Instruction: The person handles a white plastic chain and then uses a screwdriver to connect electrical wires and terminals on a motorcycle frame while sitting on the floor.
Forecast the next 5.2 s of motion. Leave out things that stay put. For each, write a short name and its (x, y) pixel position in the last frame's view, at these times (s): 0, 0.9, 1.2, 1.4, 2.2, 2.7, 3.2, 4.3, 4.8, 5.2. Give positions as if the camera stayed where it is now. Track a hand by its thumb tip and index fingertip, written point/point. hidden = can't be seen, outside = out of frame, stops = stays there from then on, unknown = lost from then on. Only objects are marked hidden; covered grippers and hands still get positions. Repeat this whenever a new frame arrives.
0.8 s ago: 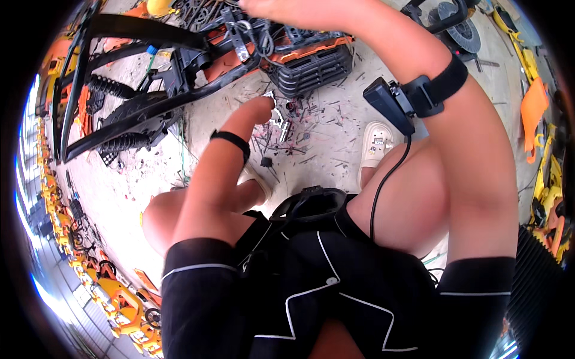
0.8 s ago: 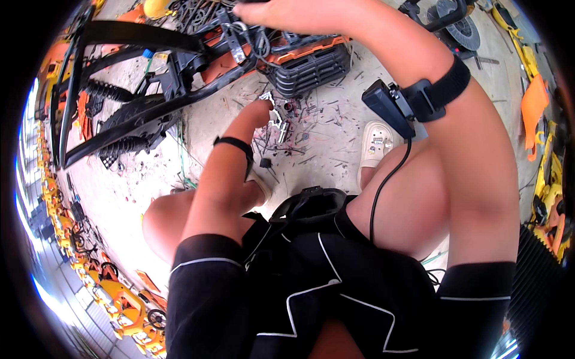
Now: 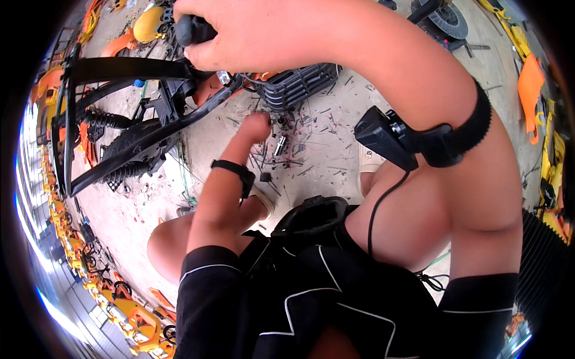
silver metal roller chain: (264, 144) (145, 145) (139, 117) (123, 124) (159, 101) (182, 97) (179, 97) (216, 124) (183, 95) (181, 81)
long screwdriver with black handle: (193, 31) (167, 54) (166, 36) hidden hidden hidden hidden hidden outside outside
left hand: (268, 124)/(267, 121) (88, 134)/(127, 101) (126, 129)/(135, 98) (129, 127)/(130, 102) (171, 103)/(161, 83) (183, 109)/(178, 89) (181, 103)/(174, 85) (201, 118)/(211, 99) (182, 97)/(174, 75) (183, 92)/(171, 72)
right hand: (212, 45)/(228, 35) (131, 91)/(151, 79) (149, 81)/(141, 66) unknown

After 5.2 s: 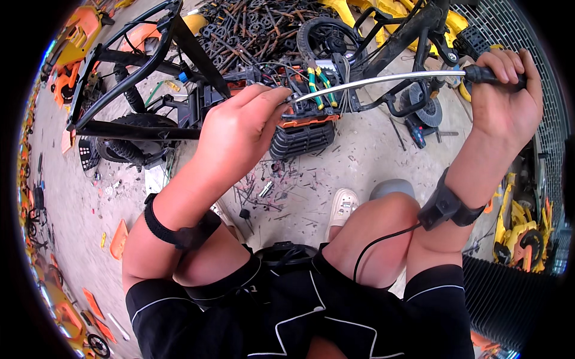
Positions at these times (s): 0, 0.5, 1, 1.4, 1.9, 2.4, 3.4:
silver metal roller chain: (287, 102) (284, 101) (283, 102) (279, 107) (280, 113) (290, 123) (269, 140)
long screwdriver with black handle: (422, 74) (428, 77) (423, 76) (427, 81) (432, 99) (327, 87) (283, 103)
left hand: (282, 110)/(286, 93) (280, 108)/(281, 92) (277, 110)/(280, 97) (275, 115)/(279, 101) (276, 119)/(280, 106) (274, 97)/(278, 97) (249, 92)/(262, 91)
right hand: (524, 59)/(522, 68) (545, 75)/(541, 74) unknown

